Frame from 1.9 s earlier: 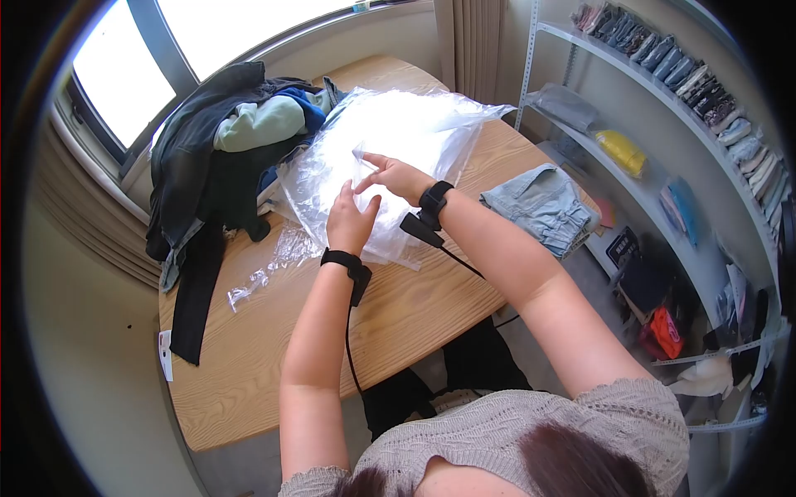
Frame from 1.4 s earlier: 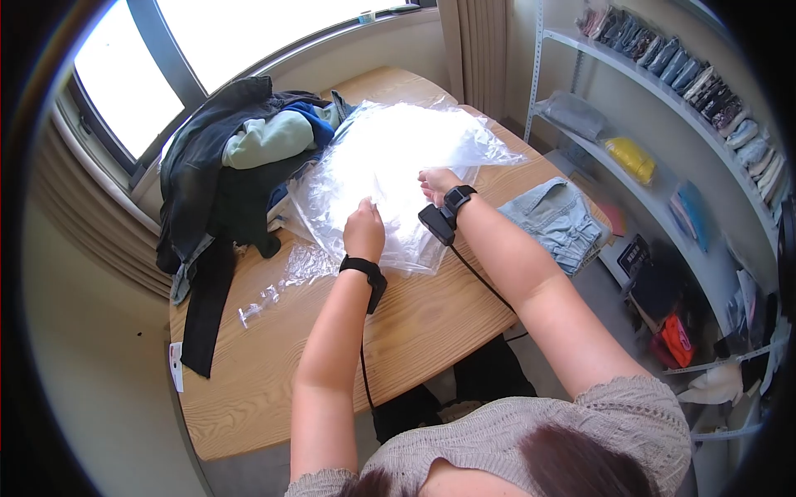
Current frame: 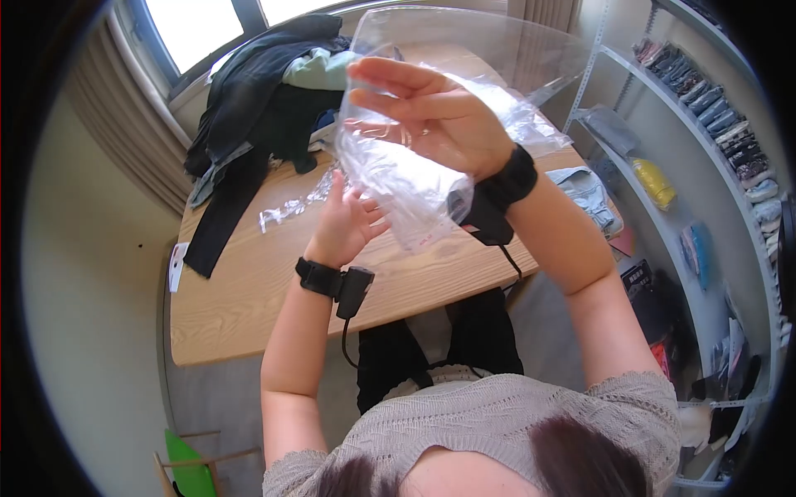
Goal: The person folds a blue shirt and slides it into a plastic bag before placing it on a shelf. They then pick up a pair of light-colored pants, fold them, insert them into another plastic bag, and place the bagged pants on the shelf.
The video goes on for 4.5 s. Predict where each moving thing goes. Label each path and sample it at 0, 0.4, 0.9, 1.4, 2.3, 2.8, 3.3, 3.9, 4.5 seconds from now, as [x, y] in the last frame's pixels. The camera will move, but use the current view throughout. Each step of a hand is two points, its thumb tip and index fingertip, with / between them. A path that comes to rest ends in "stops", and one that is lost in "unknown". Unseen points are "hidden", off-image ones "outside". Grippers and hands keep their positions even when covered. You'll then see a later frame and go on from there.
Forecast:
clear plastic bag: [442, 124] [325, 247] [327, 243] [329, 254] [344, 242] [334, 246] [330, 246] [320, 250] [318, 258]
folded light blue denim pants: [585, 199] [585, 199] [585, 199] [585, 199] [565, 204] [560, 253] [406, 330] [393, 284] [365, 284]
left hand: [335, 174]/[372, 181] [255, 275]/[268, 246] [276, 280]/[261, 264] [291, 304]/[268, 280] [363, 335]/[361, 305] [366, 339]/[362, 306] [332, 308]/[334, 276] [329, 315]/[339, 277] [400, 355]/[396, 336]
right hand: [403, 109]/[364, 61] [329, 185]/[295, 160] [397, 214]/[383, 205] [437, 218]/[436, 197] [583, 216]/[584, 221] [587, 274]/[571, 261] [461, 328]/[433, 310] [427, 280]/[407, 277] [404, 278]/[388, 279]

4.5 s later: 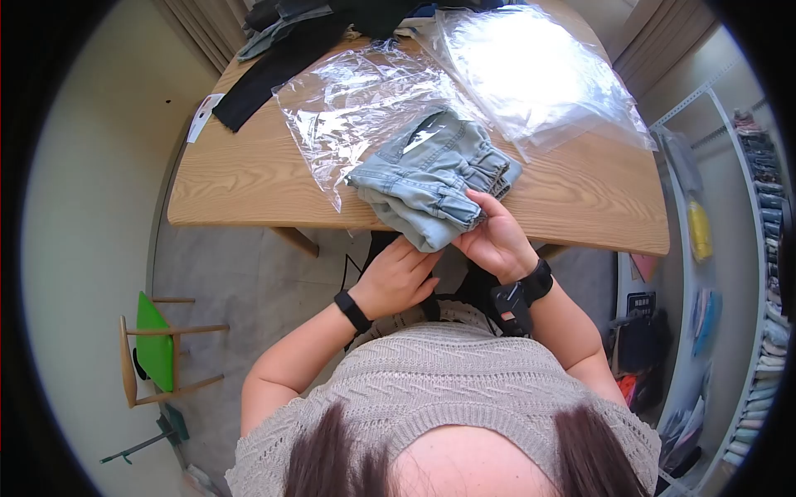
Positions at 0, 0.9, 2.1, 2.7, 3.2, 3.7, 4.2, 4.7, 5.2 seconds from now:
clear plastic bag: [379, 134] [369, 117] [363, 116] [371, 119] [363, 105] [408, 198] [408, 196] [409, 172] [411, 153]
folded light blue denim pants: [433, 178] [354, 83] [335, 70] [348, 75] [344, 65] [399, 136] [405, 139] [409, 144] [412, 144]
left hand: [429, 273]/[435, 250] [437, 250]/[424, 204] [403, 259]/[400, 243] [308, 106]/[307, 138] [273, 96]/[282, 95] [308, 178]/[321, 170] [326, 221]/[348, 197] [319, 202]/[332, 208] [315, 189]/[334, 210]
right hand: [470, 191]/[450, 185] [366, 99]/[352, 105] [379, 171]/[369, 173] [415, 66]/[440, 84] [436, 40]/[432, 44] [503, 162]/[503, 163] [496, 205]/[471, 179] [503, 200]/[489, 192] [543, 192]/[544, 149]

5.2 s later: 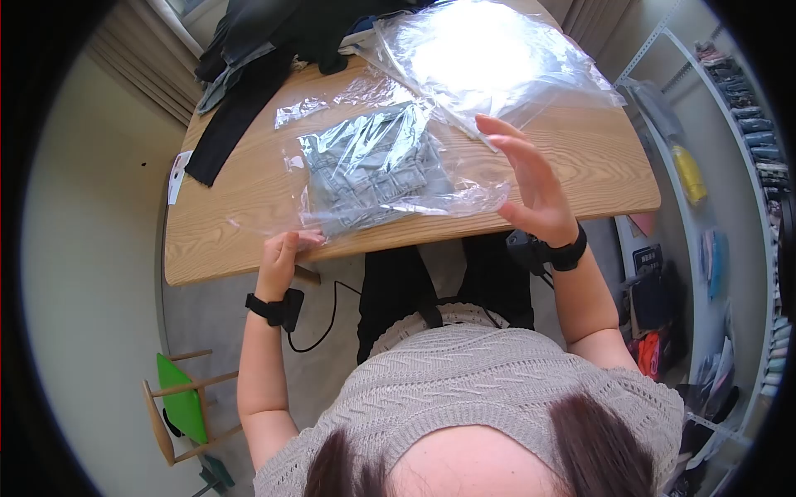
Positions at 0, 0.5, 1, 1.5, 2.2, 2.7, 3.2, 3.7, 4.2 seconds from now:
clear plastic bag: [377, 171] [378, 173] [382, 193] [384, 181] [369, 178] stops
folded light blue denim pants: [374, 164] [374, 162] [376, 172] [381, 179] [366, 177] stops
left hand: [293, 229]/[316, 244] [295, 239]/[315, 244] [299, 239]/[312, 249] [295, 223]/[307, 245] [327, 212]/[319, 184] [375, 219]/[368, 171] [373, 215]/[370, 174] [350, 209]/[348, 164] [349, 209]/[349, 166]
right hand: [506, 186]/[498, 141] [530, 198]/[522, 162] [478, 185]/[468, 191] [482, 173]/[477, 191] [391, 199]/[387, 172] [396, 203]/[391, 170] [397, 201]/[393, 169] [404, 194]/[396, 158] unknown

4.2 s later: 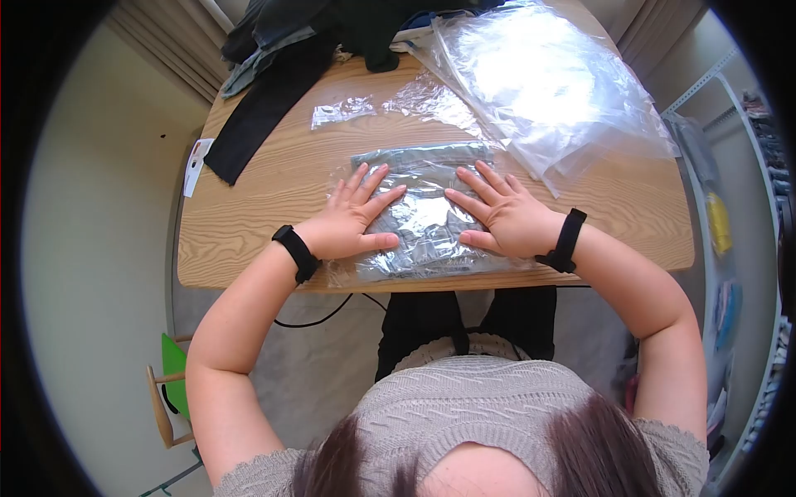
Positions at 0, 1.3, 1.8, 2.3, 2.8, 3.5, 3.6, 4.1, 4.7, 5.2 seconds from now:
clear plastic bag: [423, 211] [431, 227] [455, 279] [420, 234] [430, 242] [438, 249] [448, 245] [506, 298] [700, 325] [721, 314]
folded light blue denim pants: [423, 211] [431, 227] [455, 281] [420, 237] [435, 243] [441, 251] [446, 248] [504, 299] [700, 328] [721, 315]
left hand: [397, 246]/[399, 191] [371, 299]/[377, 243] [346, 296]/[348, 283] [325, 269]/[331, 206] [328, 217]/[342, 230] [357, 249]/[348, 258] [355, 249]/[347, 258] [371, 254]/[372, 259] [561, 285]/[564, 251] unknown

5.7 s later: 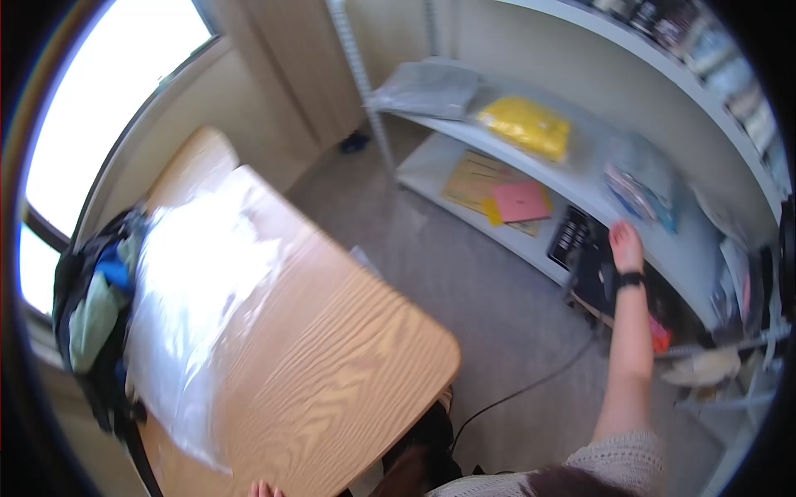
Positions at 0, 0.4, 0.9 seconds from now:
right hand: [625, 223]/[620, 220] [578, 349]/[575, 347] [572, 374]/[564, 368]

